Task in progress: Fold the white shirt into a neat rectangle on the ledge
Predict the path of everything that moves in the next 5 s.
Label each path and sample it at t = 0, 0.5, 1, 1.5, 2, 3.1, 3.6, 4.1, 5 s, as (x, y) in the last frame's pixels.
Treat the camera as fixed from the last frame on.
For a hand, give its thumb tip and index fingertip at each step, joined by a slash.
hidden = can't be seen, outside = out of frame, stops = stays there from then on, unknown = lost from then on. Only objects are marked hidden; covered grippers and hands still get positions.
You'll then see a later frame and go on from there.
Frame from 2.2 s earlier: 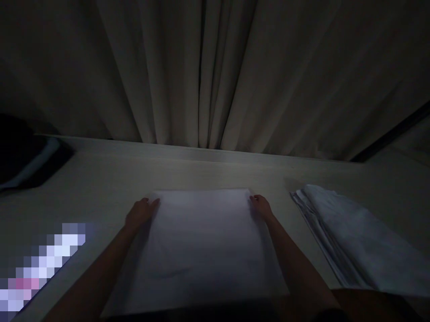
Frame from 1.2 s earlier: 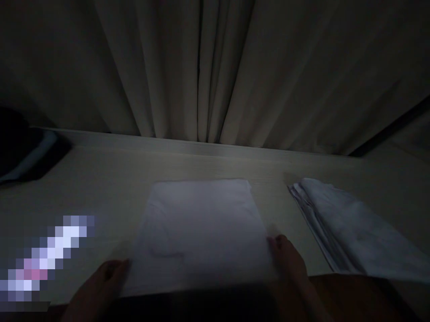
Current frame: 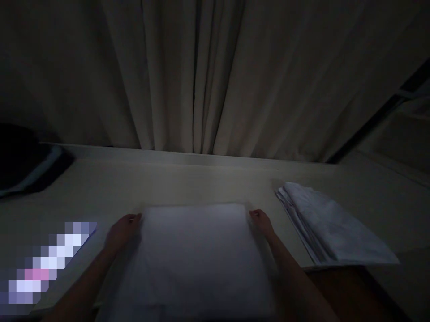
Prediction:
white shirt: (193, 261) (191, 257) (194, 257) (196, 247) (193, 240) (193, 233) stops
left hand: (141, 214)/(139, 219) (148, 204)/(147, 209) (177, 216)/(173, 207) (181, 210)/(177, 200) (190, 214)/(183, 202) outside outside/(131, 319) outside/(142, 317) (191, 283)/(193, 280)
right hand: (252, 212)/(252, 214) (243, 204)/(243, 207) (227, 209)/(229, 201) (219, 204)/(222, 194) (206, 209)/(209, 198) outside/(249, 304) outside/(252, 294) (239, 321)/(249, 290) outside/(244, 294)

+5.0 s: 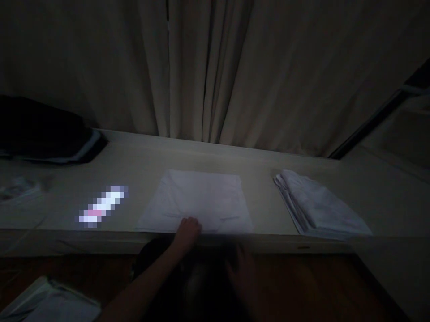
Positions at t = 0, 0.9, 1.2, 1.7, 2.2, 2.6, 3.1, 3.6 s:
left hand: (196, 229)/(198, 230) (200, 204)/(199, 208) (201, 202)/(200, 206) (200, 203)/(200, 207) (202, 205)/(201, 210) (201, 208)/(201, 208) (195, 218)/(198, 213) (173, 219)/(176, 213)
right hand: (229, 259)/(236, 244) (213, 227)/(211, 219) (206, 229)/(204, 226) (201, 229)/(201, 231) (200, 228)/(199, 229) (201, 229)/(199, 229) (201, 229)/(197, 227) (202, 230)/(200, 230)

